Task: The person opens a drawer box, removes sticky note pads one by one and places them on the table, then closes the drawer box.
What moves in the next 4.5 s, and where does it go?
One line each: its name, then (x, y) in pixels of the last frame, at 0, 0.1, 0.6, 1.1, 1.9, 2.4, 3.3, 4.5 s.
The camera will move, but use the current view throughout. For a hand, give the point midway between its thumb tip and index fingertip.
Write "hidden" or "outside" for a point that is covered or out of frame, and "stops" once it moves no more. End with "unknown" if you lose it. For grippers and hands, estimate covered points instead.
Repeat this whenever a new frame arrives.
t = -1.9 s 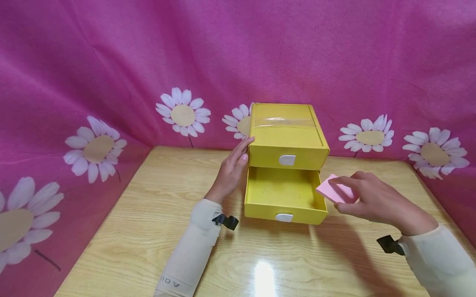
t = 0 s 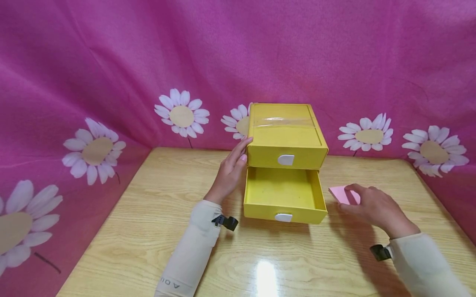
right hand: (341, 195) (340, 196) (342, 200) (341, 204) stops

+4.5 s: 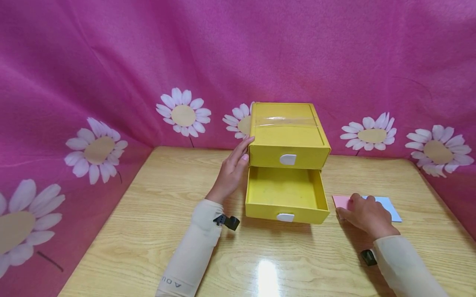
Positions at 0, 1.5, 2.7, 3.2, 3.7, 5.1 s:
right hand: (344, 207) (342, 197) (330, 187) (330, 186) (333, 186) (314, 206)

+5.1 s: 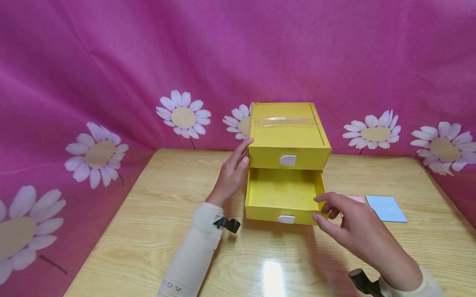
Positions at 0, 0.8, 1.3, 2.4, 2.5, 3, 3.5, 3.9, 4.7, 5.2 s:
right hand: (314, 208) (303, 217) (297, 220) (292, 220) (292, 219) (293, 217) (294, 216) (295, 214) (296, 208) (296, 206)

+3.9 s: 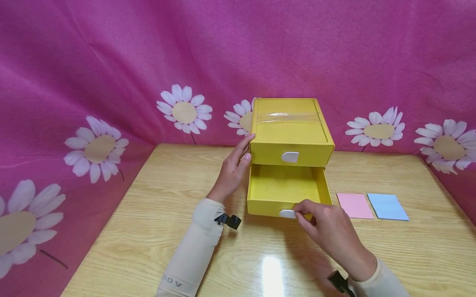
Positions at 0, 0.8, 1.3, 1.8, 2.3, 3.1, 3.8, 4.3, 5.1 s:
yellow drawer with white tab handle: (289, 199) (289, 195) (290, 193) (289, 191) (288, 189) (287, 185) (286, 181) stops
right hand: (296, 211) (298, 206) (297, 203) (297, 200) (295, 197) (294, 192) (293, 187) (293, 184) (293, 181)

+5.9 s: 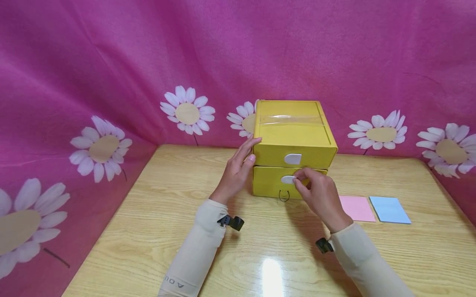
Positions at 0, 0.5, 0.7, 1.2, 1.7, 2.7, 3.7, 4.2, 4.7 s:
right hand: (295, 178) (295, 177) (295, 177) (296, 179) (296, 185) (291, 192) (286, 198) stops

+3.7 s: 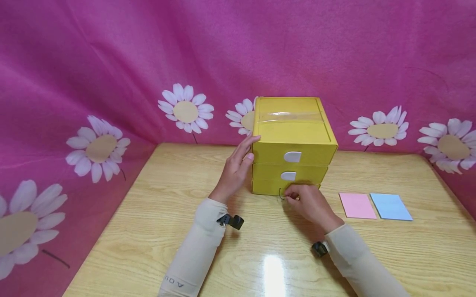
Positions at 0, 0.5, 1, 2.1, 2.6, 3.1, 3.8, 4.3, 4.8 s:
yellow drawer with black loop handle: (283, 189) (283, 189) (283, 189) (283, 191) (282, 193) (282, 194) (283, 198) (283, 200) (284, 203)
right hand: (286, 196) (286, 197) (286, 198) (287, 201) (287, 204) (287, 208) (287, 213) (289, 215) (289, 219)

